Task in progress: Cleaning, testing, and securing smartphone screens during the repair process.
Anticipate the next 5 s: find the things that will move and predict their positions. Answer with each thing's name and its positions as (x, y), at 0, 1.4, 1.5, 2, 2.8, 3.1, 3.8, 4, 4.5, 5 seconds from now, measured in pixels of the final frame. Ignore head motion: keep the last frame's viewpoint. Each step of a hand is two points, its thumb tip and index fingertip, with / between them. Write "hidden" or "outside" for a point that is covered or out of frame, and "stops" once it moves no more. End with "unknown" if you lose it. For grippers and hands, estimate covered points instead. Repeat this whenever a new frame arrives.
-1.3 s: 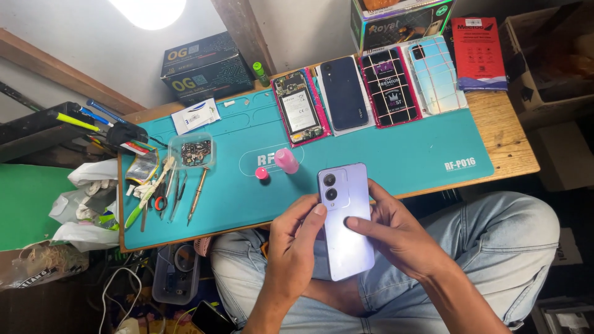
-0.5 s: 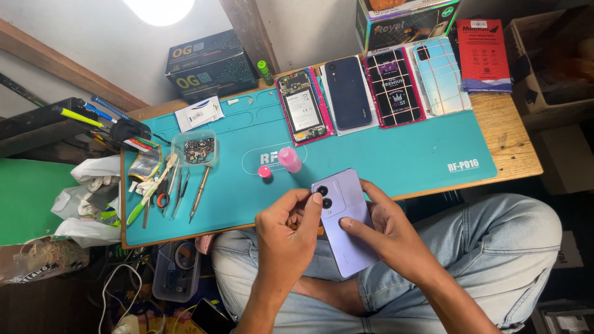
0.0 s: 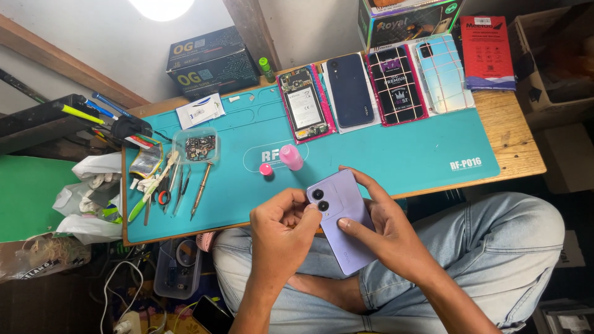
lavender smartphone: (343, 221) (340, 223) (340, 222) (345, 216) (350, 201) (348, 196) stops
left hand: (314, 209)/(319, 209) (308, 200)/(314, 201) (308, 198)/(316, 200) (320, 196)/(330, 192) (346, 229)/(346, 195) (344, 221)/(344, 191) (346, 215)/(346, 190) (346, 221)/(348, 192) (346, 213)/(347, 193) (330, 201)/(350, 193)
right hand: (343, 227)/(342, 170) (336, 241)/(342, 173) (335, 246)/(341, 171) (342, 231)/(344, 169) (357, 202)/(341, 165) (351, 206)/(355, 154) (351, 202)/(356, 152) (351, 204)/(357, 151) (350, 204)/(357, 152) (357, 196)/(358, 150)

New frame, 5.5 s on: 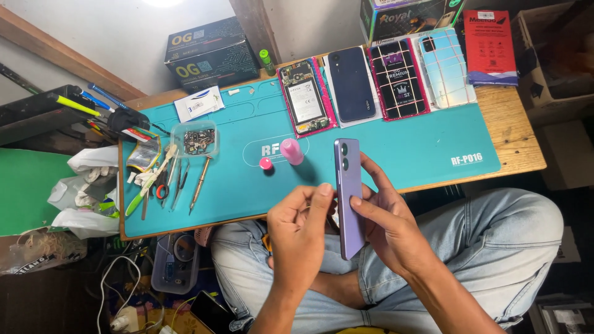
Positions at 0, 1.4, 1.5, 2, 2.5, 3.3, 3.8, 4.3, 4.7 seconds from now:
lavender smartphone: (350, 198) (350, 178) (350, 178) (341, 192) (328, 212) (334, 216) (345, 213) (373, 193) (367, 191)
left hand: (326, 191)/(337, 198) (317, 222)/(321, 196) (315, 222)/(320, 197) (314, 209)/(310, 196) (343, 199)/(328, 171) (322, 205)/(343, 192) (314, 221)/(349, 186) (305, 212)/(320, 196) (267, 204)/(279, 192)
right hand: (352, 202)/(352, 154) (373, 220)/(378, 132) (371, 232)/(379, 130) (365, 220)/(369, 146) (346, 227)/(328, 197) (358, 210)/(343, 204) (364, 202)/(349, 195) (392, 176)/(353, 174) (393, 182)/(346, 172)

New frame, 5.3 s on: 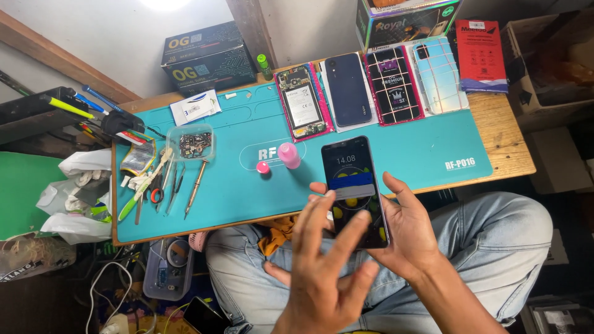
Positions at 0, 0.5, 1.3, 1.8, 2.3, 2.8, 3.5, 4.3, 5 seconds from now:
lavender smartphone: (355, 192) (354, 196) (340, 209) (336, 197) (333, 225) (314, 245) (341, 148) (395, 128) (361, 127)
left hand: (374, 264)/(367, 217) (315, 216)/(299, 177) (278, 190)/(264, 161) (239, 181)/(245, 180) (246, 192)/(248, 187) (244, 201)/(246, 193) (234, 176)/(241, 194) (239, 167)/(247, 178) (243, 165)/(246, 171)
right hand: (389, 178)/(344, 187) (382, 180)/(330, 169) (373, 192)/(326, 193) (359, 214)/(337, 177) (352, 255)/(341, 194) (310, 276)/(321, 218) (340, 177)/(352, 121) (406, 111)/(387, 108) (385, 137)/(364, 112)

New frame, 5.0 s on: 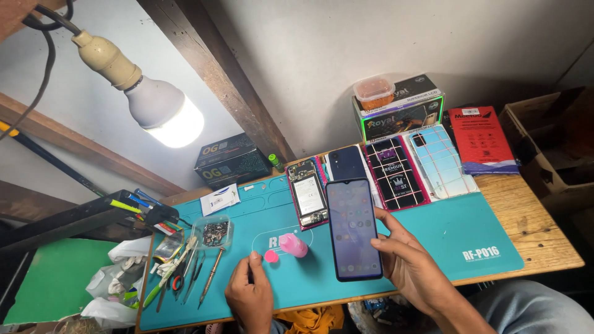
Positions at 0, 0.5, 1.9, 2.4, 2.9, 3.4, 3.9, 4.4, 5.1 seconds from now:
right hand: (375, 242)/(361, 213) (380, 249)/(366, 210) (376, 243)/(365, 212) (375, 261)/(369, 207) (377, 262)/(372, 210) (376, 254)/(370, 211) (370, 274)/(367, 210) (371, 276)/(365, 211) (376, 287)/(365, 214)

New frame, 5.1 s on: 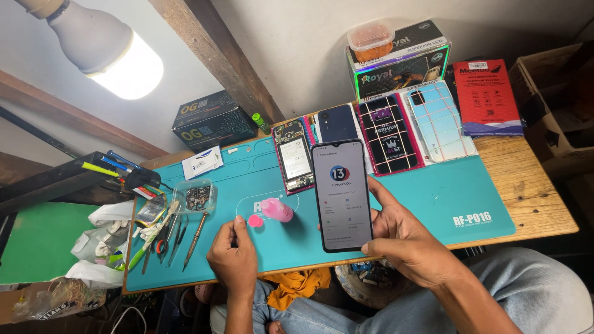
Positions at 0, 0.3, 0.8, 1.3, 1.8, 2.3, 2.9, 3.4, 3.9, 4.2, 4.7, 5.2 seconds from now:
lavender smartphone: (343, 196) (341, 197) (342, 198) (341, 197) (351, 203) (343, 198) (354, 204) (344, 199) stops
right hand: (368, 251)/(359, 175) (369, 250)/(358, 176) (368, 222)/(358, 177) (368, 232)/(359, 177) (364, 212)/(355, 179) (364, 233)/(362, 176) (374, 209)/(359, 180) (368, 235)/(361, 177) (367, 236)/(363, 178) (366, 236)/(359, 177) (365, 252)/(358, 175) (364, 252)/(358, 177)

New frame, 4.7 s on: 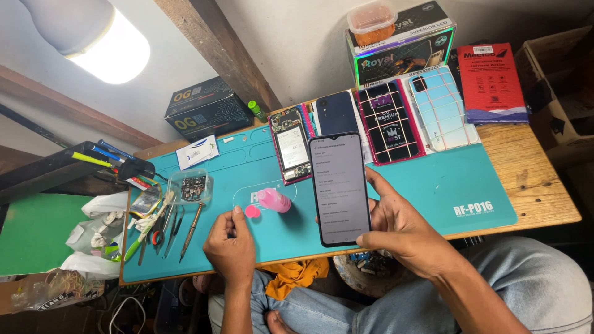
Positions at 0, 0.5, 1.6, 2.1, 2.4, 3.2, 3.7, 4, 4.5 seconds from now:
lavender smartphone: (341, 189) (341, 189) (342, 190) (347, 190) (347, 190) (348, 204) (353, 203) stops
small pink bottle cap: (252, 212) (252, 212) (252, 212) (252, 212) (252, 212) (252, 212) (247, 214) (246, 204) (265, 194)
left hand: (236, 212)/(240, 218) (236, 212)/(240, 219) (237, 212)/(241, 218) (238, 212)/(242, 219) (238, 211)/(240, 218) (240, 216)/(235, 216) (244, 225)/(239, 212) (244, 222)/(229, 211) (277, 214)/(252, 194)
right hand: (363, 243)/(357, 165) (362, 243)/(356, 167) (362, 241)/(353, 165) (381, 206)/(360, 166) (385, 183)/(335, 179) (372, 177)/(332, 196) (380, 181)/(337, 194) (387, 186)/(341, 197) (388, 181)/(338, 192)

